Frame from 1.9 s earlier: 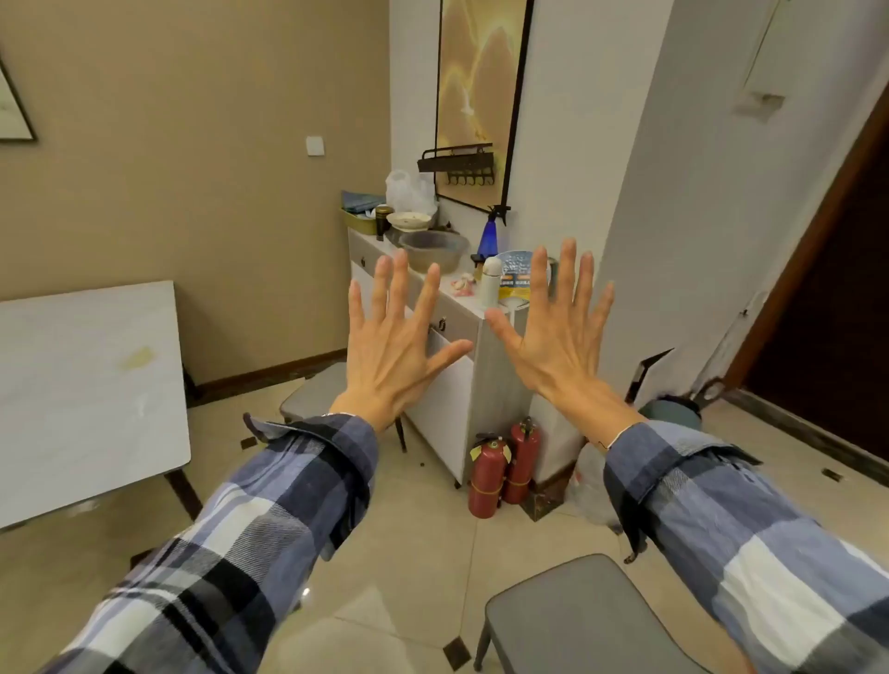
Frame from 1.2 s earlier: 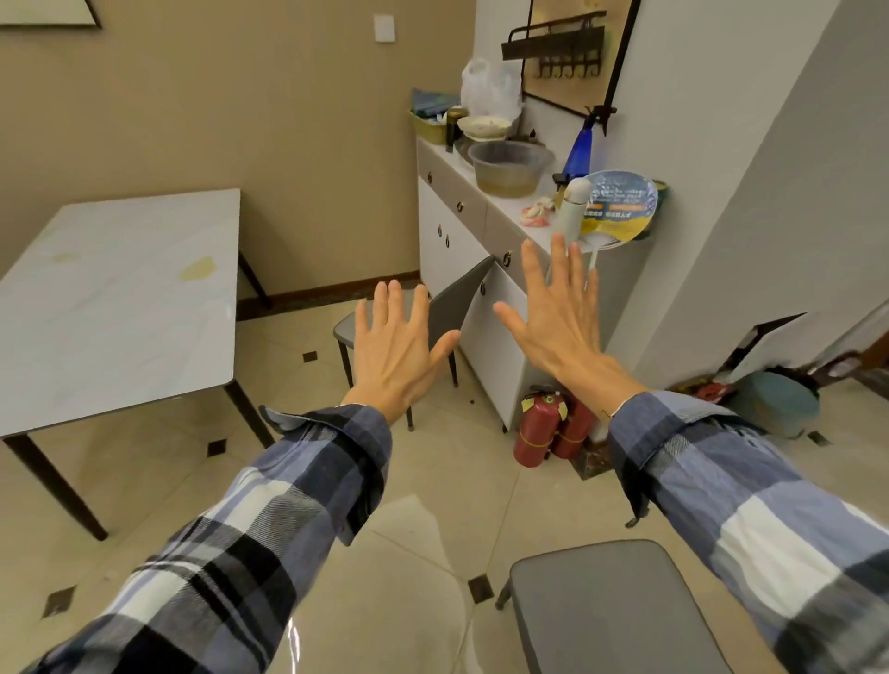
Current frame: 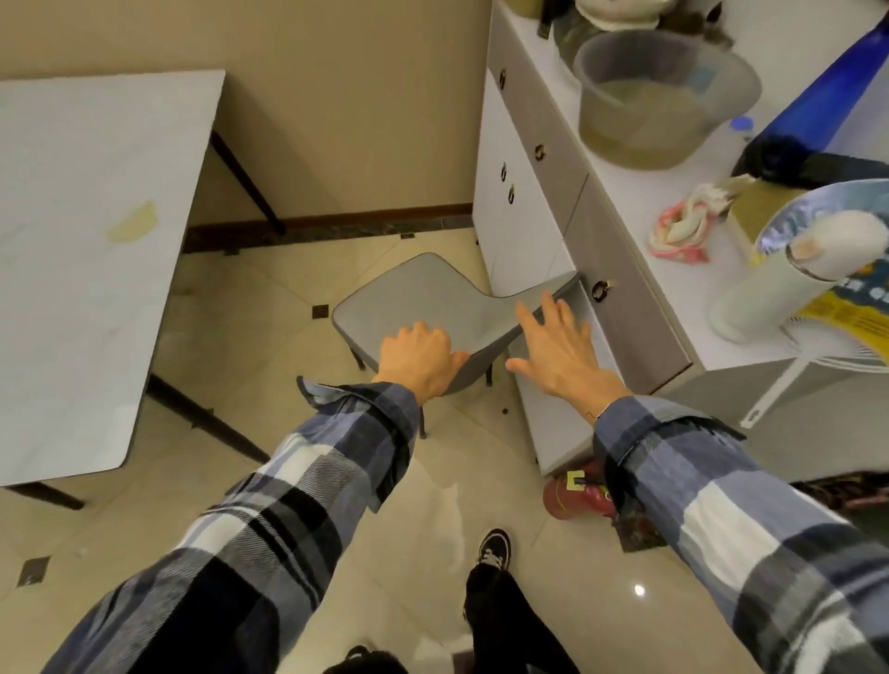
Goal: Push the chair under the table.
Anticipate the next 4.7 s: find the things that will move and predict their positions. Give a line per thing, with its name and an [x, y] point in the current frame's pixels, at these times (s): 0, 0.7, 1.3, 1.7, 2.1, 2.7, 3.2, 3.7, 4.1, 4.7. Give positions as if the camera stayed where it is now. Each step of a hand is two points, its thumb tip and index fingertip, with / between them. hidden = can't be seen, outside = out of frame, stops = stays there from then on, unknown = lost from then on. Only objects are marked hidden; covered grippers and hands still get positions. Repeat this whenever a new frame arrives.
gray armless chair: [447, 308] [446, 317] [401, 312] [376, 303] [365, 285] [343, 242] [336, 208] [336, 177] [326, 155] [341, 150]
left hand: [465, 348]/[435, 350] [487, 348]/[489, 331] [369, 346]/[378, 332] [322, 337]/[327, 324] [306, 314]/[310, 306] [264, 259]/[272, 252] [287, 224]/[293, 223] [329, 182]/[334, 187] [341, 154]/[348, 153] [396, 126]/[381, 132]
right hand: [508, 360]/[524, 300] [531, 333]/[531, 313] [435, 345]/[451, 325] [418, 344]/[414, 329] [397, 314]/[392, 305] [364, 261]/[351, 251] [371, 220]/[367, 209] [395, 164]/[392, 159] [389, 118]/[388, 123] [415, 101]/[407, 104]

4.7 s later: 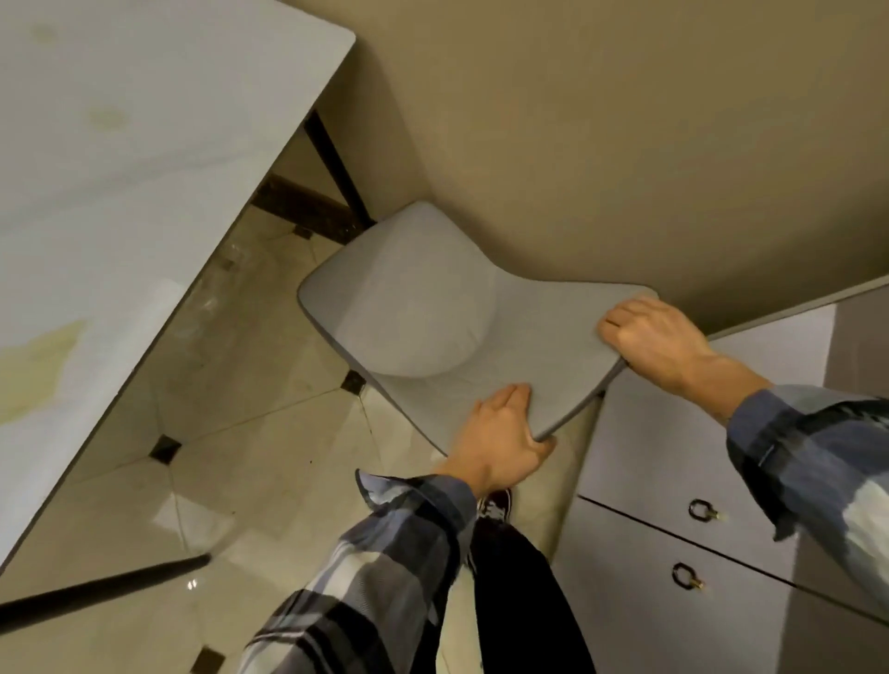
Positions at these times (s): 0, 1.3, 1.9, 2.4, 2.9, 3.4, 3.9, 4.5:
gray armless chair: [451, 331] [393, 306] [366, 266] [353, 244] [360, 239] [354, 243] [352, 259] [352, 259]
left hand: [555, 437]/[527, 388] [495, 370]/[495, 347] [454, 305]/[451, 267] [429, 272]/[424, 235] [450, 256]/[443, 221] [455, 268]/[427, 250] [419, 343]/[400, 356] [418, 672]/[378, 648]
right hand: [634, 346]/[617, 334] [576, 267]/[557, 265] [513, 200]/[498, 203] [491, 170]/[478, 178] [512, 164]/[498, 170] [491, 213]/[473, 183] [464, 342]/[459, 276] outside/[497, 626]

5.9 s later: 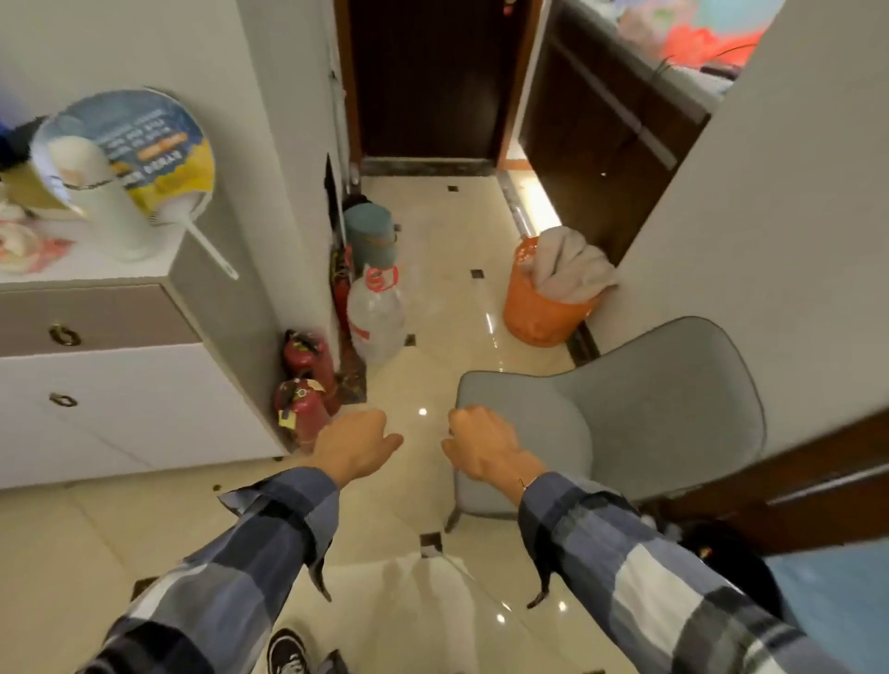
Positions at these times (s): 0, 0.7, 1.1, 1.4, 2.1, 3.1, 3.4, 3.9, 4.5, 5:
gray armless chair: [611, 424] [611, 424] [624, 397] [618, 410] [576, 433] [506, 602] [427, 646] [271, 653] [35, 672] outside
left hand: [403, 434]/[379, 437] [670, 401]/[646, 401] [727, 400]/[699, 395] [763, 420]/[714, 410] [680, 447]/[660, 440] outside outside outside [132, 621]/[128, 662] [3, 641]/outside
right hand: [449, 435]/[458, 424] [757, 416]/[738, 401] [758, 381]/[735, 362] [745, 381]/[718, 371] [684, 413]/[687, 402] [628, 607]/[629, 626] [524, 595]/[526, 619] [360, 588]/[354, 605] [105, 556]/[108, 560] outside

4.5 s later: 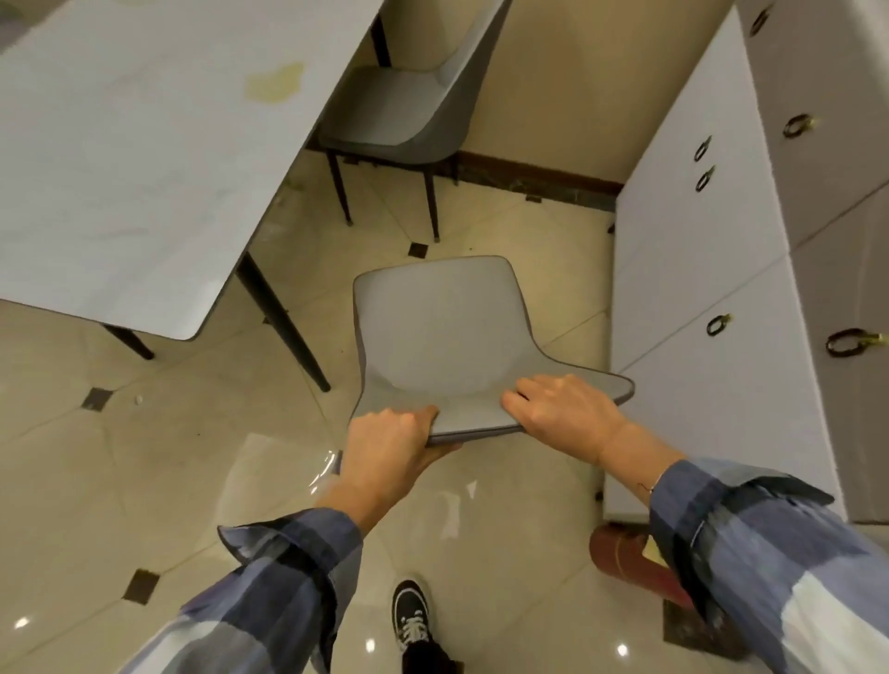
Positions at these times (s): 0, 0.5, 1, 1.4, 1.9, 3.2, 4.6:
gray armless chair: [456, 354] [463, 302] [425, 275] [377, 255] [369, 223] [259, 289] [259, 289]
left hand: [463, 443]/[433, 426] [487, 336]/[461, 335] [452, 298]/[425, 306] [449, 220]/[424, 241] [434, 147]/[415, 160] [206, 306]/[183, 339] outside
right hand: [538, 405]/[534, 409] [550, 295]/[547, 308] [511, 263]/[503, 260] [471, 188]/[468, 182] [460, 108]/[448, 98] [230, 247]/[236, 233] outside

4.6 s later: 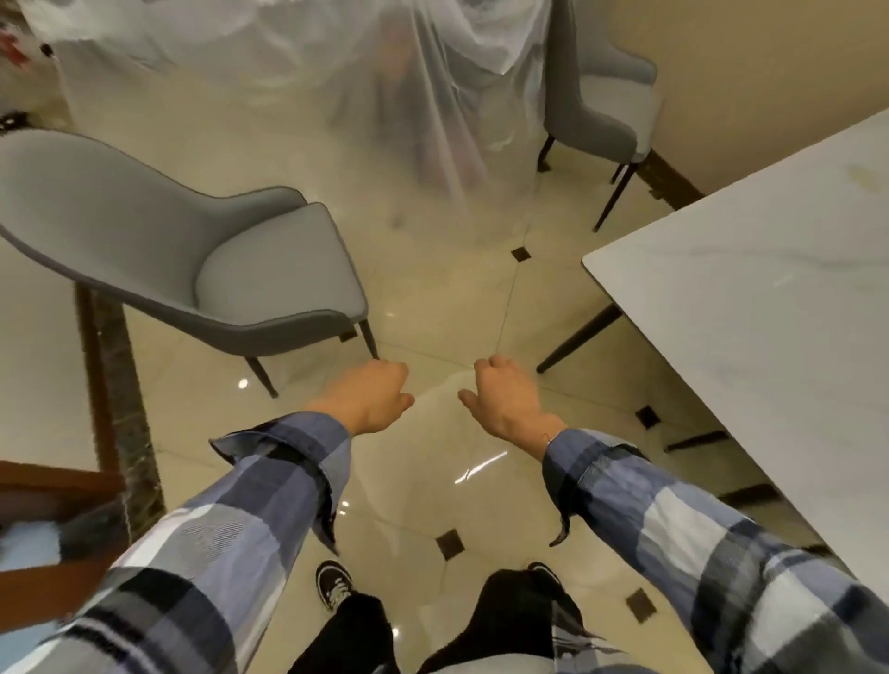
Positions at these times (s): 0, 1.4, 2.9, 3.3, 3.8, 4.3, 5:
gray chair with armrests: [222, 264] [222, 264] [250, 264] [319, 253] [368, 242] [367, 227] [420, 204]
left hand: [408, 394]/[397, 379] [192, 224]/[218, 224] [58, 188]/[93, 194] [163, 182]/[191, 181] [245, 170]/[267, 164] [260, 129]/[278, 114] [341, 109]/[339, 100]
right hand: [462, 389]/[481, 375] [171, 260]/[211, 276] [66, 229]/[89, 216] [184, 223]/[198, 213] [273, 205]/[281, 197] [268, 147]/[273, 143] [359, 146]/[373, 131]

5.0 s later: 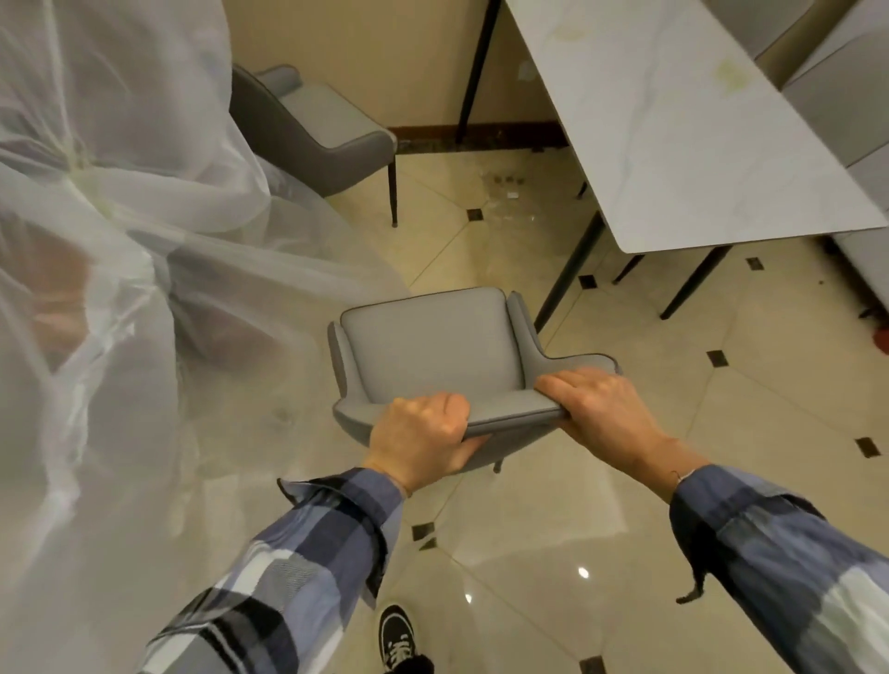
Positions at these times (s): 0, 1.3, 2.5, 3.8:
gray chair with armrests: [447, 378] [397, 211] [459, 72] [444, 29]
left hand: [483, 427]/[446, 424] [372, 231]/[339, 221] [470, 29]/[460, 24] [420, 30]/[431, 32]
right hand: [545, 420]/[537, 391] [411, 241]/[422, 231] [489, 36]/[502, 42] [424, 45]/[441, 46]

